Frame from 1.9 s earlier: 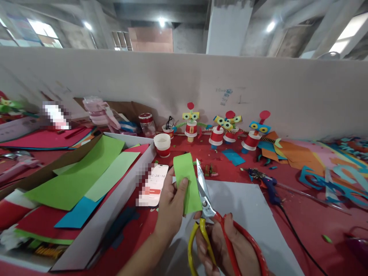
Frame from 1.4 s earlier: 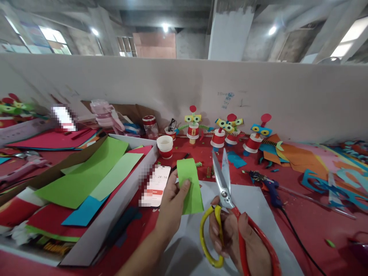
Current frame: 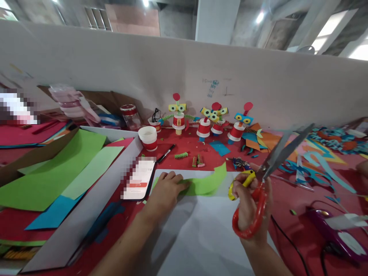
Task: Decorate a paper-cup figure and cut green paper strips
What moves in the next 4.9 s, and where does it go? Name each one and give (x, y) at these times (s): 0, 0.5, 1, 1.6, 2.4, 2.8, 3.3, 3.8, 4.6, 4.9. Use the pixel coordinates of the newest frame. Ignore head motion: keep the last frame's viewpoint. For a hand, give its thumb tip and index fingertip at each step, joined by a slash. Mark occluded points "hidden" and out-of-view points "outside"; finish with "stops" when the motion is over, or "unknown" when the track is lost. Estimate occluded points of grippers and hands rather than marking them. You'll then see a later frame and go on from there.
red and yellow handled scissors: (260, 179) (265, 178) (227, 184) (195, 191) (265, 235) (261, 223) (244, 247) stops
green paper strip (narrow): (194, 186) (197, 184) (191, 179) (186, 180) (186, 188) (188, 186) (186, 188) (184, 185) (188, 185) (189, 186)
green paper strip (wide): (210, 180) (207, 178) (202, 171) (198, 171) (196, 174) (198, 176) (188, 186) stops
left hand: (177, 189)/(192, 185) (182, 188)/(194, 186) (194, 186)/(201, 176) (201, 194)/(202, 176) (186, 192)/(184, 177) (182, 192)/(193, 185) (182, 194)/(197, 189) (186, 194)/(198, 189) (187, 194)/(198, 190) (185, 192)/(194, 180)
right hand: (236, 179)/(246, 169) (240, 179)/(253, 166) (215, 187)/(221, 178) (200, 196)/(205, 174) (257, 235)/(255, 216) (256, 223)/(258, 212) (214, 189)/(208, 180) (193, 161)/(196, 157) (198, 158)/(200, 156) (204, 160)/(206, 159)

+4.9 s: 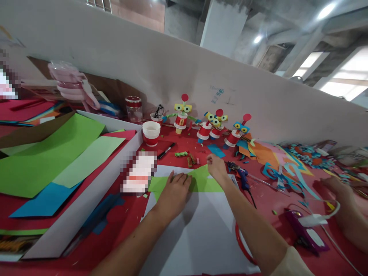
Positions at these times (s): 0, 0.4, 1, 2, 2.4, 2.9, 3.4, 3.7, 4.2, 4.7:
green paper strip (narrow): (189, 183) (191, 184) (175, 238) (177, 241) (174, 238) (176, 238) (173, 239) (175, 240) (174, 240) (173, 243)
left hand: (185, 189)/(193, 179) (184, 189)/(192, 178) (164, 255)/(173, 247) (159, 243)/(155, 251) (159, 238)/(155, 248) (166, 246)/(177, 234) (182, 275)/(184, 240) outside/(184, 242) outside/(138, 255) (171, 261)/(183, 247)
right hand: (203, 161)/(204, 160) (205, 186)/(205, 180) (209, 238)/(202, 242) (203, 225)/(211, 229) (202, 224)/(211, 227) (204, 223)/(209, 222) (197, 261)/(201, 230) (195, 269)/(187, 239) (195, 267)/(187, 237) (192, 271)/(188, 239)

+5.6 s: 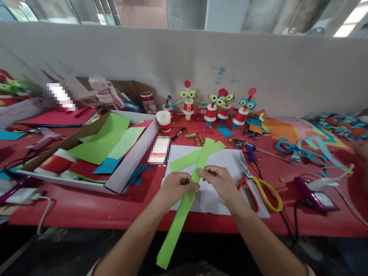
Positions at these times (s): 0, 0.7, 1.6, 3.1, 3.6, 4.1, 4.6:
green paper strip (narrow): (191, 190) (186, 144) (185, 148) (174, 143) (175, 141) (185, 156) (207, 147)
left hand: (202, 186)/(195, 191) (191, 134)/(186, 139) (190, 137)/(185, 141) (175, 131)/(171, 137) (186, 140)/(179, 139) (164, 131)/(161, 129) (173, 129)/(179, 133)
right hand: (197, 170)/(201, 179) (186, 151)/(188, 154) (184, 158)/(189, 159) (180, 164)/(185, 166) (185, 158)/(187, 163) (204, 177)/(205, 181) (219, 176)/(217, 178)

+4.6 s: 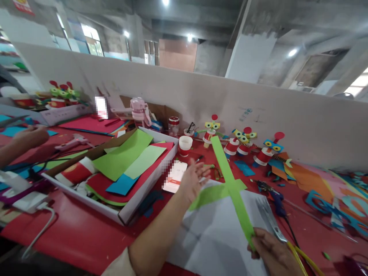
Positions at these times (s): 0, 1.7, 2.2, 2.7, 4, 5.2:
red and yellow handled scissors: (283, 240) (283, 240) (235, 184) (222, 194) stops
green paper strip (narrow): (232, 188) (193, 154) (192, 155) (184, 151) (183, 151) (192, 153)
left hand: (199, 160)/(203, 166) (197, 165)/(195, 163) (198, 166)/(194, 161) (195, 163)/(188, 154) (194, 160)/(187, 155) (201, 165)/(197, 158)

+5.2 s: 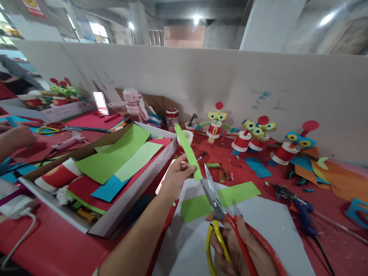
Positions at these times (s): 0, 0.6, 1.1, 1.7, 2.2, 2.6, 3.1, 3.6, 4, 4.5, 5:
green paper strip (narrow): (189, 152) (192, 154) (196, 158) (194, 159) (194, 162) (192, 165) (195, 168) (195, 168) (199, 174) (204, 180) (202, 184)
left hand: (199, 167)/(195, 157) (201, 172)/(199, 162) (203, 175)/(202, 161) (198, 165)/(197, 165) (201, 171)/(197, 174) (196, 164)/(195, 165) (200, 168)/(196, 171) (198, 164)/(194, 167) (202, 168)/(195, 173) (206, 176)/(201, 172) (198, 167)/(196, 171)
right hand: (235, 213)/(212, 222) (236, 214)/(211, 219) (239, 214)/(211, 218) (237, 214)/(212, 221) (240, 214)/(214, 221) (237, 216)/(212, 221) (237, 216)/(211, 220) (237, 216)/(211, 224) (235, 216)/(214, 250) (239, 215)/(216, 246) (236, 216)/(216, 247)

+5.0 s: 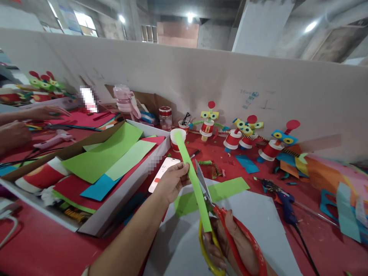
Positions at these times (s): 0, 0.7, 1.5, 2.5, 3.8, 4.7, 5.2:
green paper strip (narrow): (195, 180) (199, 189) (199, 195) (195, 191) (198, 202) (196, 205) (199, 205)
left hand: (191, 164)/(189, 168) (194, 165)/(191, 167) (197, 172)/(194, 170) (188, 162)/(183, 164) (191, 161)/(187, 165) (191, 161)/(187, 166) (193, 165)/(189, 170)
right hand: (226, 208)/(207, 237) (226, 208)/(208, 239) (225, 210)/(205, 226) (225, 211)/(205, 232) (223, 210)/(200, 224) (221, 212)/(198, 217) (225, 211)/(201, 219)

